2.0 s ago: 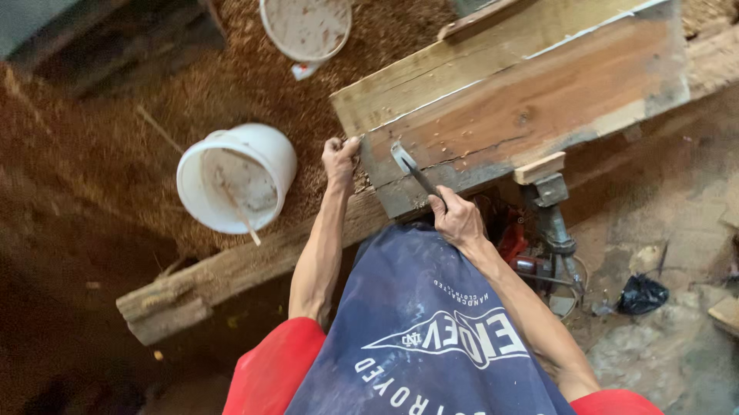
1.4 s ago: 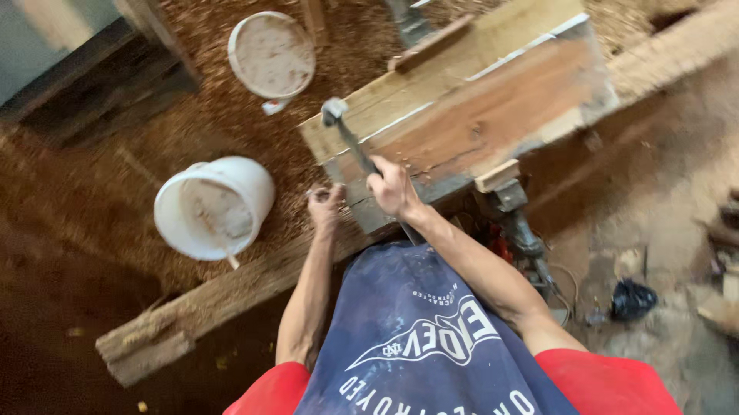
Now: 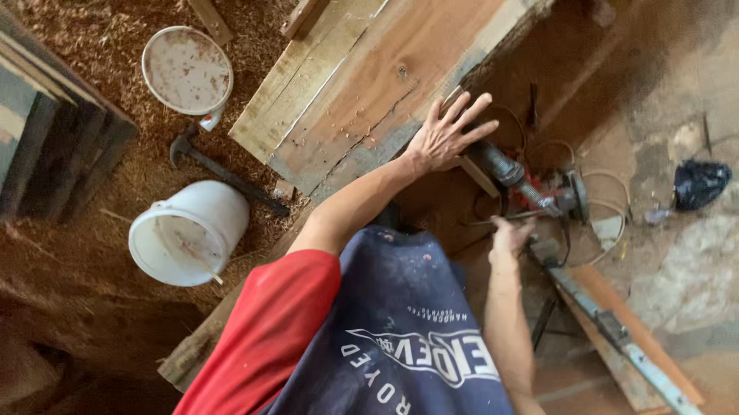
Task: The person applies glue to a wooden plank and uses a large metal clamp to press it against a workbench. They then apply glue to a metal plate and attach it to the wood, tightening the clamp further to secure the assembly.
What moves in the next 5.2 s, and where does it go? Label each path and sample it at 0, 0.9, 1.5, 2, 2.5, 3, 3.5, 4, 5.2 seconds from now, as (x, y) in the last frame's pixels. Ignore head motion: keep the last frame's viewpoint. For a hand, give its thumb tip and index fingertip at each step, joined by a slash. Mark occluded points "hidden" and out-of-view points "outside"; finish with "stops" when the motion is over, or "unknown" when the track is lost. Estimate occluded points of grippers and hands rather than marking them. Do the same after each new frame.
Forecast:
metal clamp's crank handle bar: (508, 218) (509, 253) (530, 269) (551, 286) (546, 290) (552, 291) (580, 291) (581, 288) hidden
left hand: (464, 160)/(497, 119) (478, 148)/(494, 138) (479, 164)/(498, 153) (481, 165)/(500, 158) (480, 161)/(499, 155) (468, 166)/(502, 155) (473, 163)/(492, 156) (476, 161)/(495, 154) (459, 176)/(480, 165)
right hand: (496, 217)/(532, 206) (462, 272)/(479, 268) (488, 297)/(520, 290) (525, 313)/(547, 304) (514, 325)/(529, 329) (531, 328)/(537, 330) (568, 332)/(553, 349) (596, 328)/(575, 338) unknown

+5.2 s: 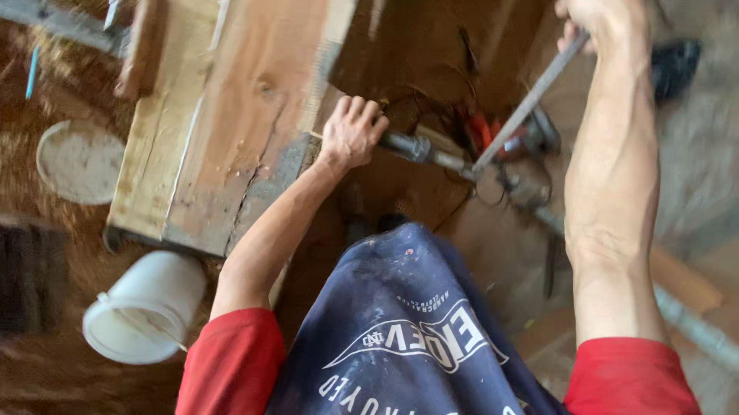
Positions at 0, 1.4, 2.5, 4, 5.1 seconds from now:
small white glue bottle: (131, 212) (131, 212) (156, 201) (240, 140) (248, 82)
pointed white bottle cap: hidden hidden (156, 194) (241, 127) (235, 136)
small light wooden block: hidden (265, 125) (255, 128) (187, 121) (187, 121)
left hand: (366, 143)/(380, 123) (317, 148)/(300, 127) (170, 203)/(173, 207) (255, 190)/(259, 182) (218, 134)/(234, 127)

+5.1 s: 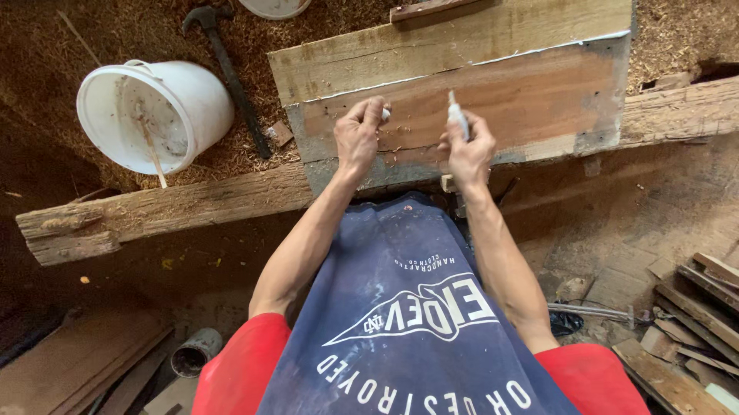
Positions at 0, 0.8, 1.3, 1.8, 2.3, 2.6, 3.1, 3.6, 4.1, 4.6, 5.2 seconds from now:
small white glue bottle: (457, 120) (445, 91) (444, 93) (433, 94) (433, 95) (435, 93) (447, 91) (448, 92) (439, 97) (439, 95) (413, 165)
pointed white bottle cap: (385, 114) (399, 131) (400, 134) (399, 135) (400, 135) (401, 134) (401, 132) (400, 133) (401, 134) (398, 132) (393, 138)
left hand: (381, 101)/(388, 102) (393, 115)/(397, 117) (394, 117)/(396, 118) (393, 117)/(396, 119) (394, 118)/(396, 119) (394, 117)/(396, 117) (394, 116)/(396, 119) (393, 118)/(395, 120) (395, 118)/(395, 118) (390, 119)/(395, 119) (379, 140)/(387, 139)
right hand: (450, 119)/(454, 115) (455, 75)/(441, 86) (454, 77)/(442, 86) (444, 81)/(433, 86) (443, 81)/(433, 86) (444, 81)/(435, 84) (458, 79)/(448, 81) (458, 79)/(449, 81) (448, 86)/(437, 88) (447, 86)/(438, 86) (405, 174)/(409, 164)

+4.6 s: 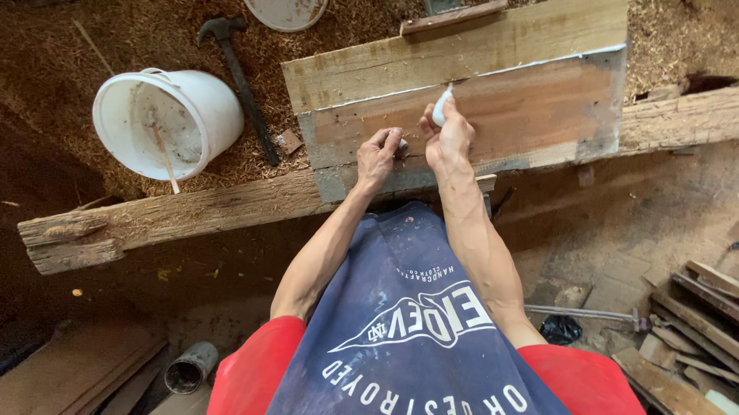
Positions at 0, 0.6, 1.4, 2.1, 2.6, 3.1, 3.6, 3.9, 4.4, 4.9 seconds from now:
small white glue bottle: (442, 108) (419, 181) (410, 202) (397, 203) (345, 144) (287, 76) (273, 51) (251, 66) stops
pointed white bottle cap: (402, 143) (398, 149) (378, 170) (395, 166) (355, 119) (299, 54) (272, 32) (241, 37) (241, 37) hidden
metal clamp's crank handle bar: (575, 312) (575, 312) (575, 312) (575, 312) (575, 312) (575, 312) (575, 312) (575, 312) (553, 324) (516, 289)
left hand: (397, 130)/(401, 130) (389, 151)/(396, 150) (375, 178)/(384, 172) (390, 176)/(398, 175) (340, 160)/(332, 133) (296, 145)/(315, 154) (303, 155)/(309, 152) (321, 172)/(319, 170) (444, 266)/(439, 264) (498, 310)/(477, 301)
right hand: (451, 100)/(443, 100) (415, 184)/(417, 174) (407, 206)/(412, 194) (398, 195)/(391, 188) (346, 143)/(345, 131) (281, 81)/(297, 73) (279, 47)/(279, 36) (332, 117)/(336, 119) (637, 324)/(653, 326) (574, 290)/(572, 292)

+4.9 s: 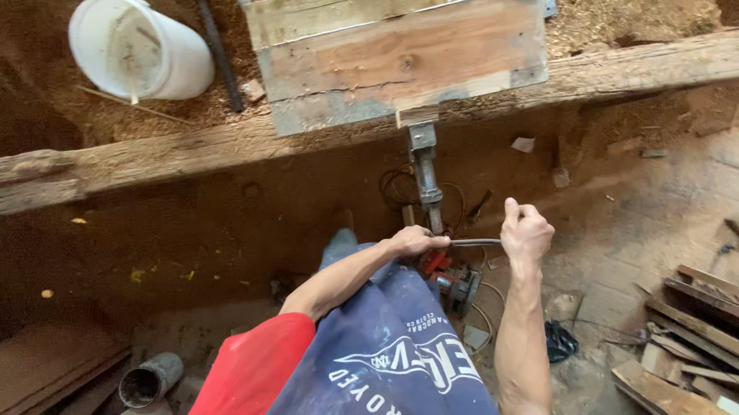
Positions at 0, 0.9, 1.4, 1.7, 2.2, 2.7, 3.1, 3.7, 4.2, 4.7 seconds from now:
metal clamp's crank handle bar: (476, 242) (463, 242) (469, 231) (461, 242) (470, 252) (455, 248) (447, 259) (443, 256) (429, 246) (399, 246)
left hand: (446, 241)/(432, 245) (382, 243)/(381, 225) (416, 244)/(413, 232) (415, 248)/(418, 244) (423, 247)/(450, 247) (432, 233)/(443, 245) (448, 226)/(445, 241) (447, 228)/(444, 242) (443, 217)/(443, 230) (417, 230)/(414, 233)
right hand: (512, 201)/(515, 212) (509, 204)/(522, 219) (501, 179)/(520, 197) (495, 197)/(505, 210) (514, 211)/(521, 223) (475, 207)/(481, 216) (427, 205)/(423, 203) (452, 239)/(453, 234) (413, 261)/(420, 251) (374, 255)/(378, 251)

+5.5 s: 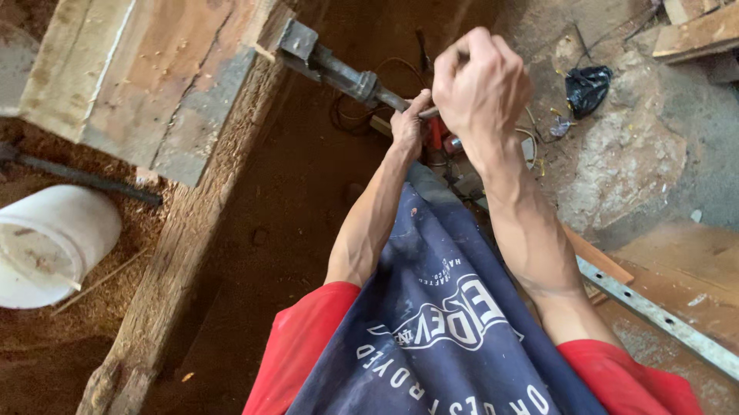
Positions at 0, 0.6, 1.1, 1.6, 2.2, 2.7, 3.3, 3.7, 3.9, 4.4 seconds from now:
metal clamp's crank handle bar: (432, 112) (449, 93) (462, 79) (463, 64) (454, 72) (458, 51) (433, 111) (439, 113) (450, 90) (452, 102)
left hand: (423, 93)/(423, 104) (417, 106)/(423, 117) (425, 109)/(426, 119) (432, 117)/(435, 125) (421, 102)/(426, 126) (420, 107)/(423, 116) (373, 136)/(397, 137) (391, 124)/(430, 112) (391, 124)/(426, 113) (447, 84)/(463, 91)
right hand: (456, 47)/(461, 55) (468, 17)/(478, 31) unknown

